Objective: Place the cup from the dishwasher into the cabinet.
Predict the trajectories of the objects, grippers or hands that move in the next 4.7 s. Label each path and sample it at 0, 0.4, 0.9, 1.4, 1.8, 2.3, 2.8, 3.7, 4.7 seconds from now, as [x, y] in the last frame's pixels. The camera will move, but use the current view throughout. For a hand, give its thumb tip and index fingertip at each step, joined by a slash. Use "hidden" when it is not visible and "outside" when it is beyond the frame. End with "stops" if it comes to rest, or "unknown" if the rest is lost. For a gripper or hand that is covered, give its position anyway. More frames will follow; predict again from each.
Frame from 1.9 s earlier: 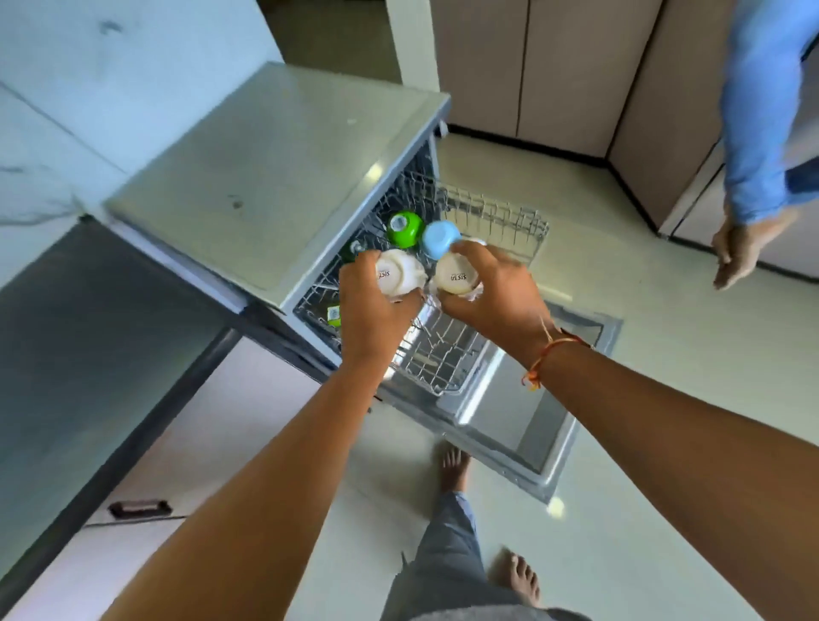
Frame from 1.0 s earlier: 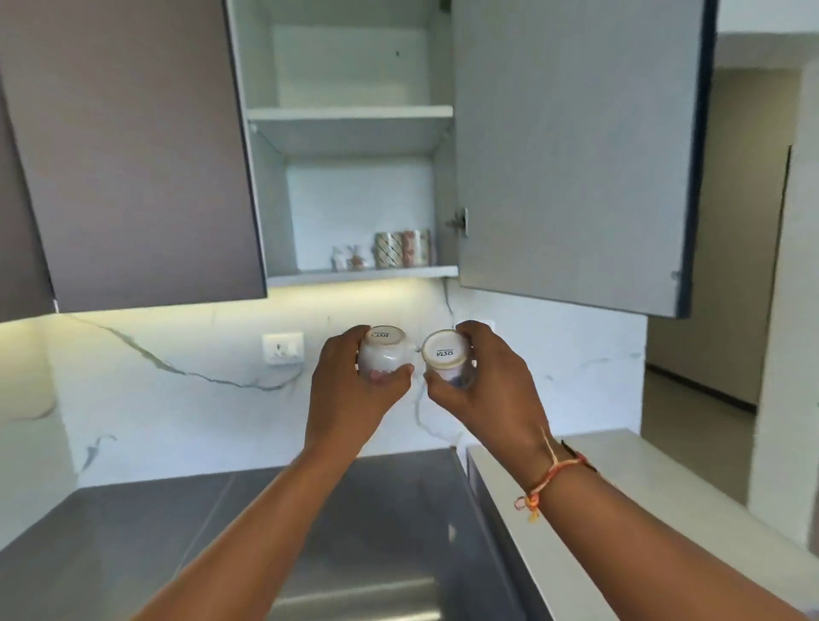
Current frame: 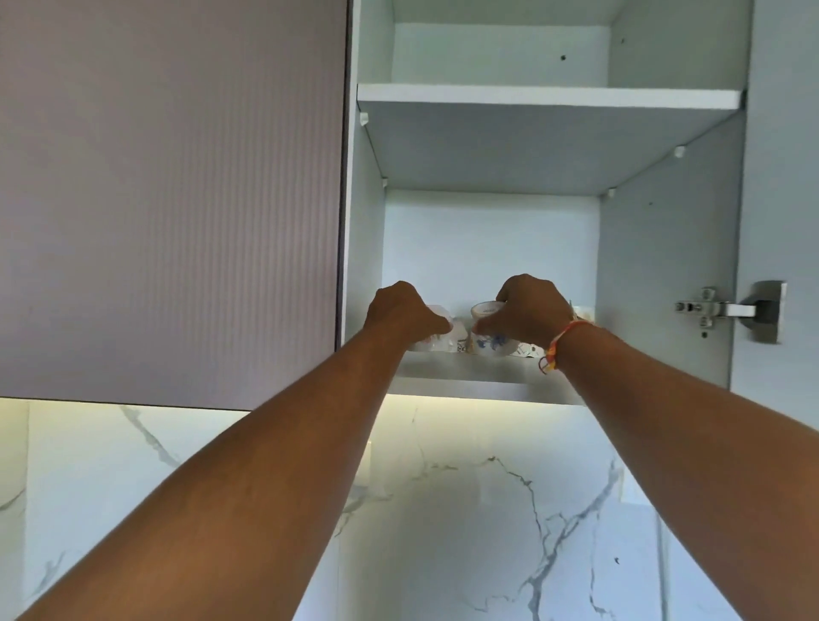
white cup with orange flowers: [438, 332] [421, 340] [416, 334] [411, 334] stops
white cup with blue flowers: [491, 329] [460, 338] [448, 336] stops
left hand: [453, 324]/[416, 321] [439, 333]/[409, 324] [423, 335]/[394, 319] [438, 325]/[411, 308] [508, 387]/[491, 365] outside unknown
right hand: [473, 328]/[501, 316] [444, 333]/[475, 321] [430, 328]/[463, 321] [449, 321]/[483, 315] [526, 347]/[556, 337] outside unknown

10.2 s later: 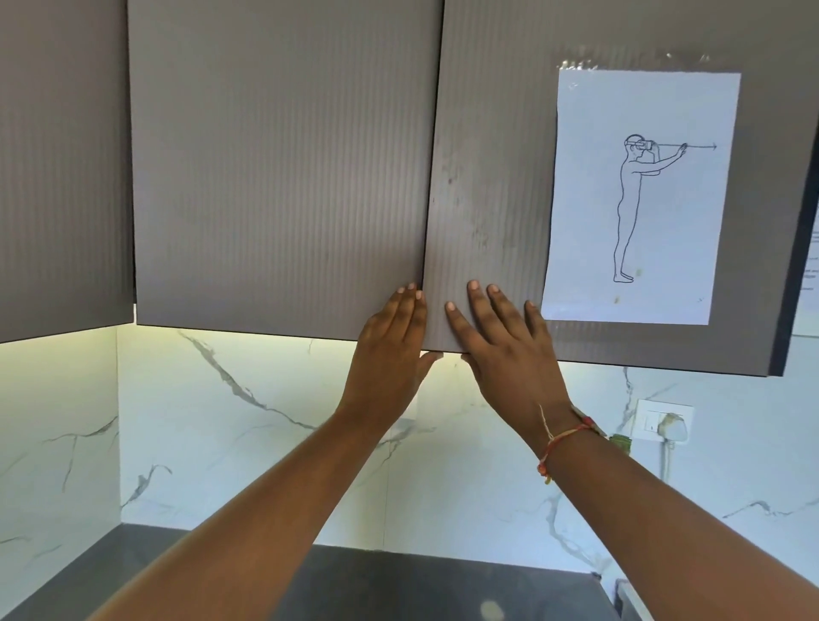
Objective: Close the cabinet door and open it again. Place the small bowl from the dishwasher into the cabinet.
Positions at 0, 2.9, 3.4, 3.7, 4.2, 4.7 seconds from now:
cabinet door with paper drawing: [614, 182] outside stops
plain brown cabinet door: [282, 166] hidden hidden [597, 15] stops

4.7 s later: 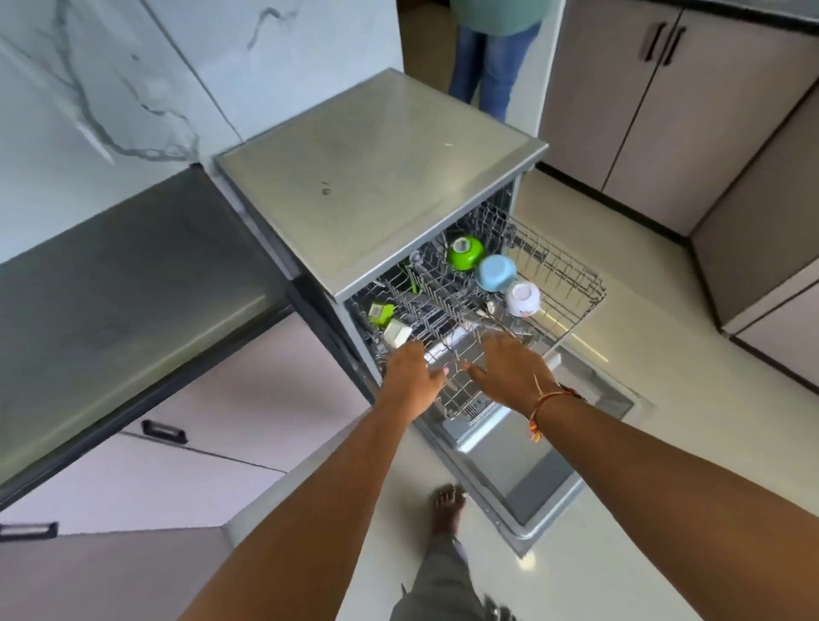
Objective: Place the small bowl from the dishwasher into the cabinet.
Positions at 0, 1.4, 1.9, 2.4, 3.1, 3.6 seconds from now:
small green square bowl: [380, 314] hidden [406, 309] [255, 360] hidden hidden
small white square bowl: [397, 334] [396, 332] [435, 312] [313, 320] hidden hidden
right hand: [466, 365]/[484, 347] [398, 349]/[400, 321] [430, 332]/[448, 299] [314, 357]/[334, 294] unknown

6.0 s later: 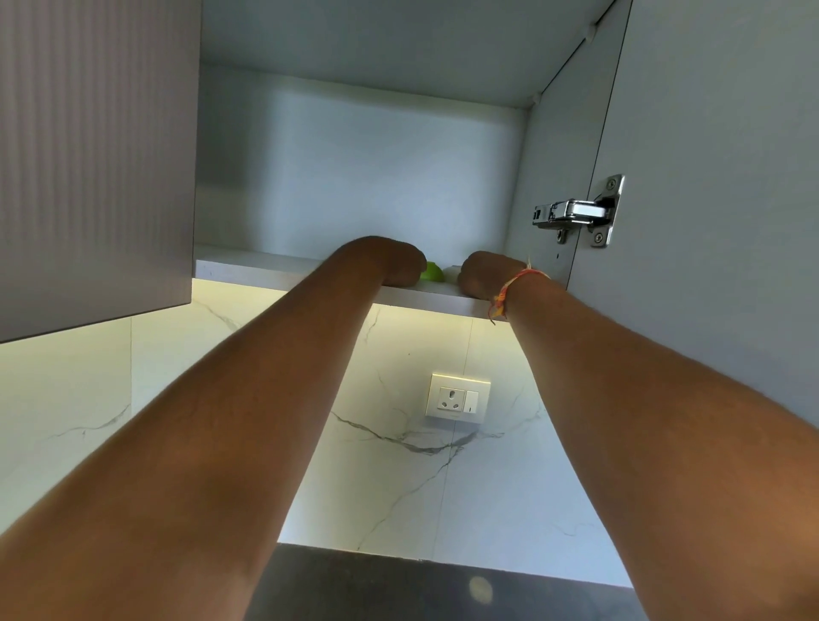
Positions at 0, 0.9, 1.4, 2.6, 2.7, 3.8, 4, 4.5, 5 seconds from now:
small white square bowl: [454, 274] [482, 284] stops
left hand: [402, 271]/[406, 276] outside/[384, 502] unknown
right hand: [470, 277]/[469, 286] [458, 542]/[481, 469] unknown

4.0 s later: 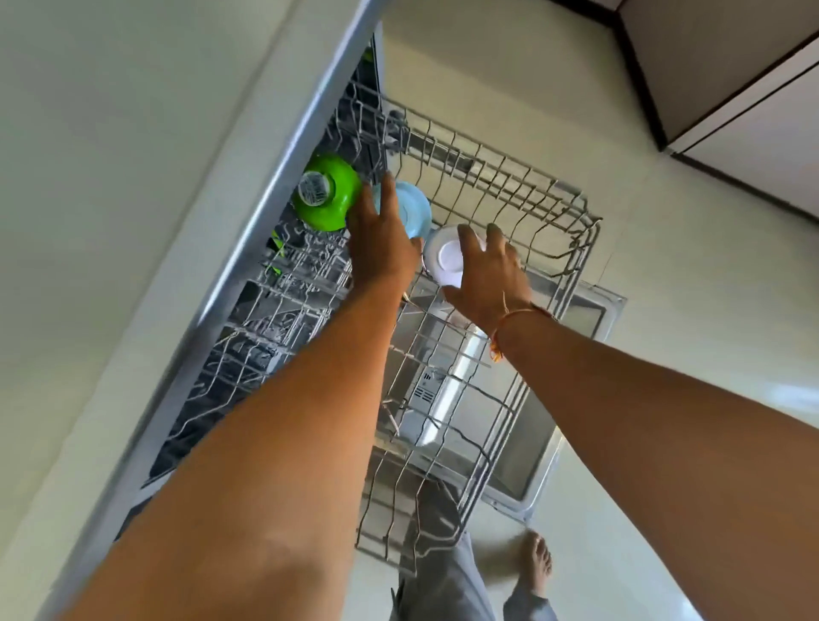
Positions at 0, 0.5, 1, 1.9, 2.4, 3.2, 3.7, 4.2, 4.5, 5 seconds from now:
light blue round bowl: [406, 213] [406, 208] [412, 241] hidden hidden hidden hidden hidden hidden hidden
white round floral bowl: [450, 256] [445, 251] [496, 278] hidden hidden hidden hidden hidden hidden hidden
left hand: [416, 240]/[383, 176] [415, 243]/[392, 179] [450, 285]/[367, 223] unknown
right hand: [448, 292]/[464, 230] [440, 286]/[458, 227] [482, 333]/[518, 238] unknown

